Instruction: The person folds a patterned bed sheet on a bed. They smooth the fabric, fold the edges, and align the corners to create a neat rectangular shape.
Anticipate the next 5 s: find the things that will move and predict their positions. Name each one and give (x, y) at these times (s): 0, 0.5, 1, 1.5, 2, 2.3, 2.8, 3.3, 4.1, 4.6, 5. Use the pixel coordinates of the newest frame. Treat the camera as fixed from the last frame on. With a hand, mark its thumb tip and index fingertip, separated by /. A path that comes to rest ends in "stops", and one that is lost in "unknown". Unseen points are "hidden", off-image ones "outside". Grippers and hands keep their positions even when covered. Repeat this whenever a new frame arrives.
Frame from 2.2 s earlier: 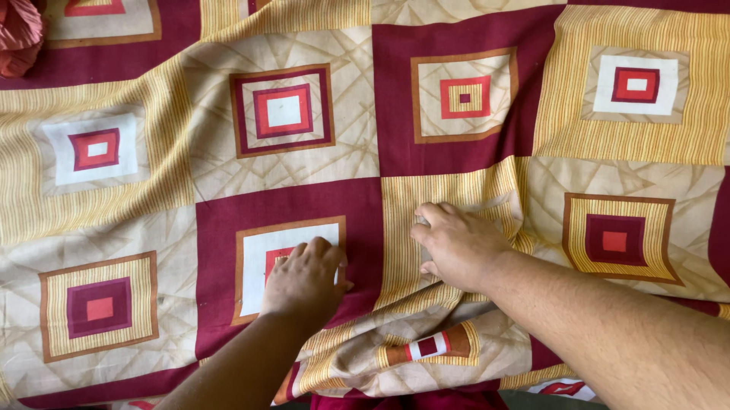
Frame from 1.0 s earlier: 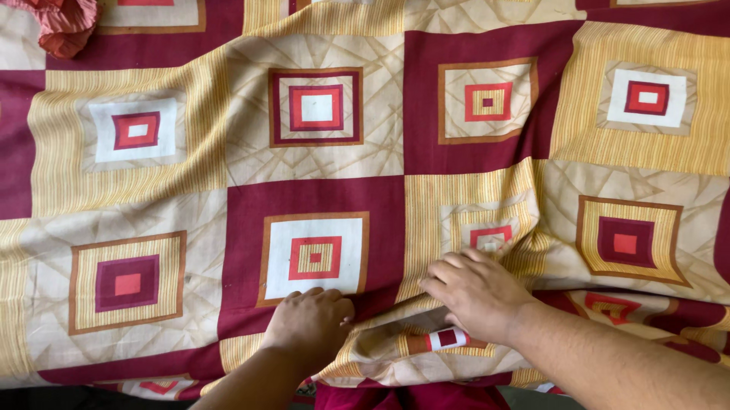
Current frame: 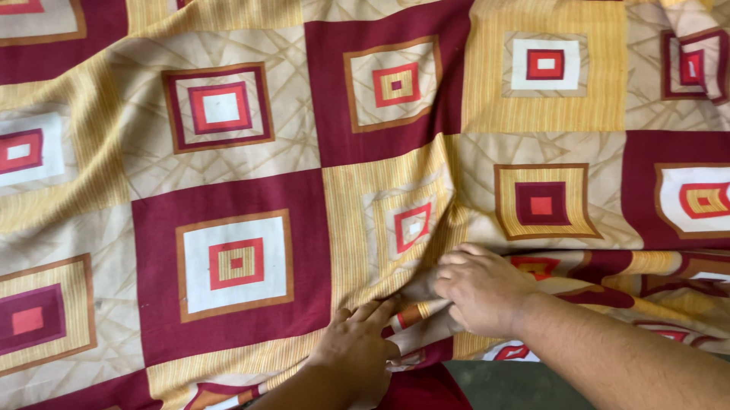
maroon and yellow square-patterned bed sheet: (348, 188) (347, 192) (347, 190) (349, 194) (340, 193) (330, 197) (362, 188) (400, 174) (454, 164) (499, 161) (505, 161)
left hand: (384, 377)/(395, 362) outside/(419, 381) (410, 388)/(422, 347) (398, 366)/(410, 348) (327, 272)/(305, 216) (338, 278)/(306, 216) (389, 268)/(373, 208) (430, 282)/(430, 220) (481, 278)/(477, 212) (514, 273)/(508, 210) (512, 270)/(506, 211)
right hand: (454, 303)/(442, 289) (442, 306)/(445, 286) (490, 266)/(467, 251) (493, 310)/(486, 269) (471, 201)/(485, 158) (496, 202)/(509, 162) (501, 189)/(503, 170) (524, 236)/(523, 220) (546, 238)/(545, 241) (557, 267)/(568, 251) (573, 304)/(567, 265)

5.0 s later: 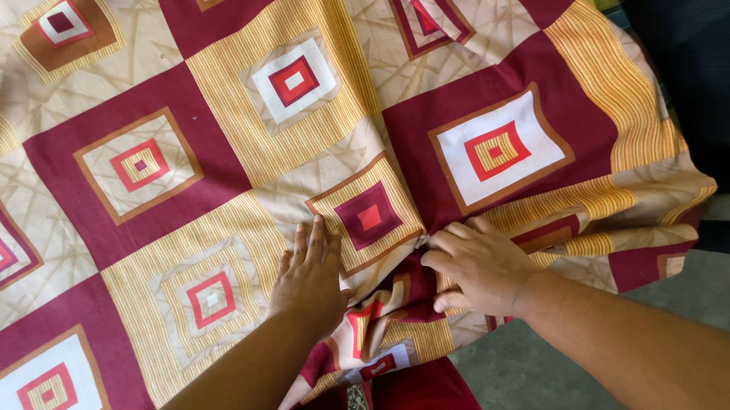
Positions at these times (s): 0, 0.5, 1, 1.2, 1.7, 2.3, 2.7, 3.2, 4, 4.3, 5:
maroon and yellow square-patterned bed sheet: (308, 177) (307, 176) (312, 174) (324, 166) (338, 155) (331, 168) (314, 174) (298, 191) (241, 225) (224, 236) (107, 280)
left hand: (352, 293)/(333, 228) (383, 334)/(373, 272) (370, 309)/(357, 252) (392, 278)/(373, 222) (412, 238)/(395, 175) (391, 274)/(386, 212) (372, 306)/(366, 243) (357, 327)/(345, 261) (282, 379)/(256, 313) (275, 402)/(275, 330) (105, 356)/(84, 305)
right hand: (434, 306)/(426, 260) (487, 296)/(486, 298) (466, 218)/(481, 208) (467, 199)/(494, 168) (521, 167)/(533, 167) (489, 275)/(487, 272) (472, 299)/(472, 296) (476, 314)/(471, 309) (383, 329)/(373, 282) (372, 336)/(359, 320) (169, 334)/(140, 289)

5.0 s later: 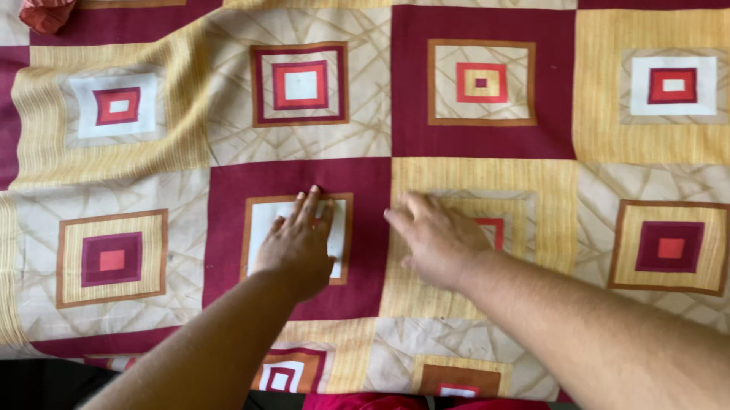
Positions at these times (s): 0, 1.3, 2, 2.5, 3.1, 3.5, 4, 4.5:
maroon and yellow square-patterned bed sheet: (371, 188) (545, 160) outside outside outside outside outside (690, 194)
left hand: (332, 256)/(329, 200) (594, 337)/(581, 276) outside outside outside outside outside outside/(718, 373)
right hand: (408, 267)/(390, 212) (712, 363)/(721, 313) outside outside outside outside outside outside

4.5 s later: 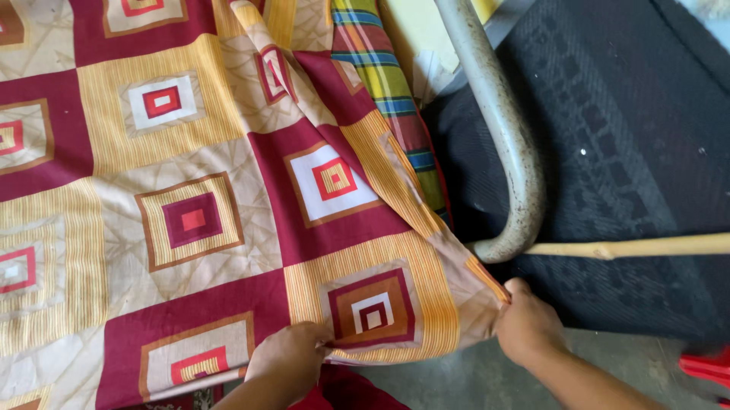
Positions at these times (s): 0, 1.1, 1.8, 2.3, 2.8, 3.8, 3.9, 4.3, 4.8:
maroon and yellow square-patterned bed sheet: (205, 205) (192, 211) (193, 205) (200, 180) (195, 184) (198, 176) (198, 181) (192, 209) (182, 234)
left hand: (325, 348)/(327, 345) (303, 302)/(303, 282) (293, 250)/(271, 192) (314, 220)/(282, 153) (315, 227)/(281, 146) (320, 204)/(284, 140) (321, 202)/(289, 149) (292, 253)/(260, 205) (267, 304)/(227, 251)
right hand: (495, 302)/(506, 295) (432, 202)/(436, 183) (333, 191)/(325, 166) (315, 173)/(304, 163) (328, 107)/(349, 83) (318, 168)/(309, 110) (324, 170)/(323, 133) (346, 125)/(346, 113) (306, 280)/(295, 235)

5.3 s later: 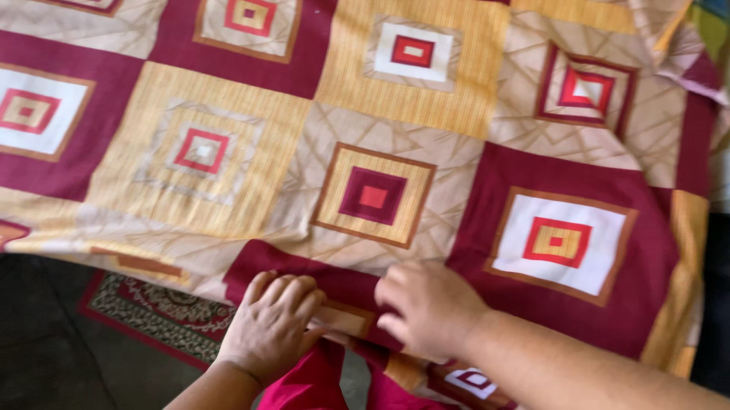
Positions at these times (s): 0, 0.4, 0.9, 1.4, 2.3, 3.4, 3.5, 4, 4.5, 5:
maroon and yellow square-patterned bed sheet: (365, 154) (317, 169) (284, 174) (231, 180) (174, 139) (152, 104) (145, 104) (82, 100) (48, 92) (5, 89)
left hand: (325, 328)/(324, 290) (248, 311)/(241, 310) (204, 300)/(221, 276) (173, 293)/(184, 271) (135, 266)/(148, 230) (58, 205)/(59, 193) (57, 213)/(57, 205) outside outside outside
right hand: (385, 322)/(389, 301) (338, 329)/(335, 307) (319, 318)/(327, 320) (246, 311)/(245, 270) (192, 231)/(202, 175) (171, 213)/(171, 190) (156, 220)/(163, 195) (88, 234)/(93, 219) (43, 234)/(63, 209) outside/(13, 219)

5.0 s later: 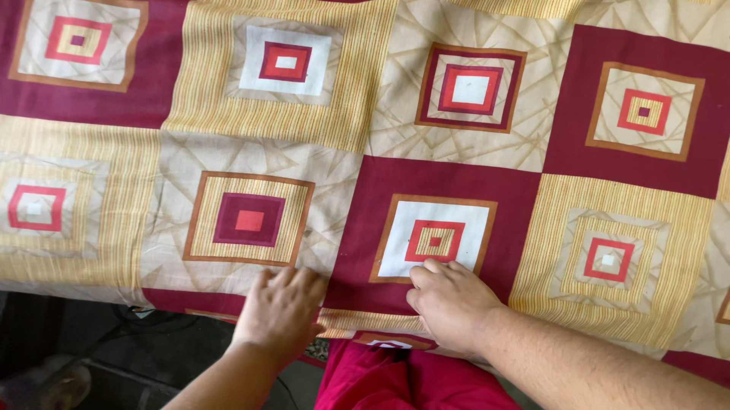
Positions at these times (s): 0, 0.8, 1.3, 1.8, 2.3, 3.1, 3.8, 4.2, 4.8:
maroon and yellow square-patterned bed sheet: (382, 165) (329, 165) (292, 158) (258, 162) (239, 163) (202, 180) (206, 171) (244, 149) (265, 112)
left hand: (333, 318)/(325, 267) (287, 318)/(294, 313) (276, 337)/(284, 314) (176, 294)/(136, 328) (178, 299)/(185, 309) (184, 375)/(209, 326) (146, 263)/(159, 234) (155, 252)/(164, 238) (206, 161)/(217, 166)
right hand: (427, 317)/(425, 306) (386, 292)/(346, 264) (380, 310)/(340, 278) (276, 318)/(252, 284) (271, 329)/(261, 277) (274, 364)/(262, 330) (292, 272)/(274, 225) (318, 268)/(304, 228) (345, 163)/(350, 160)

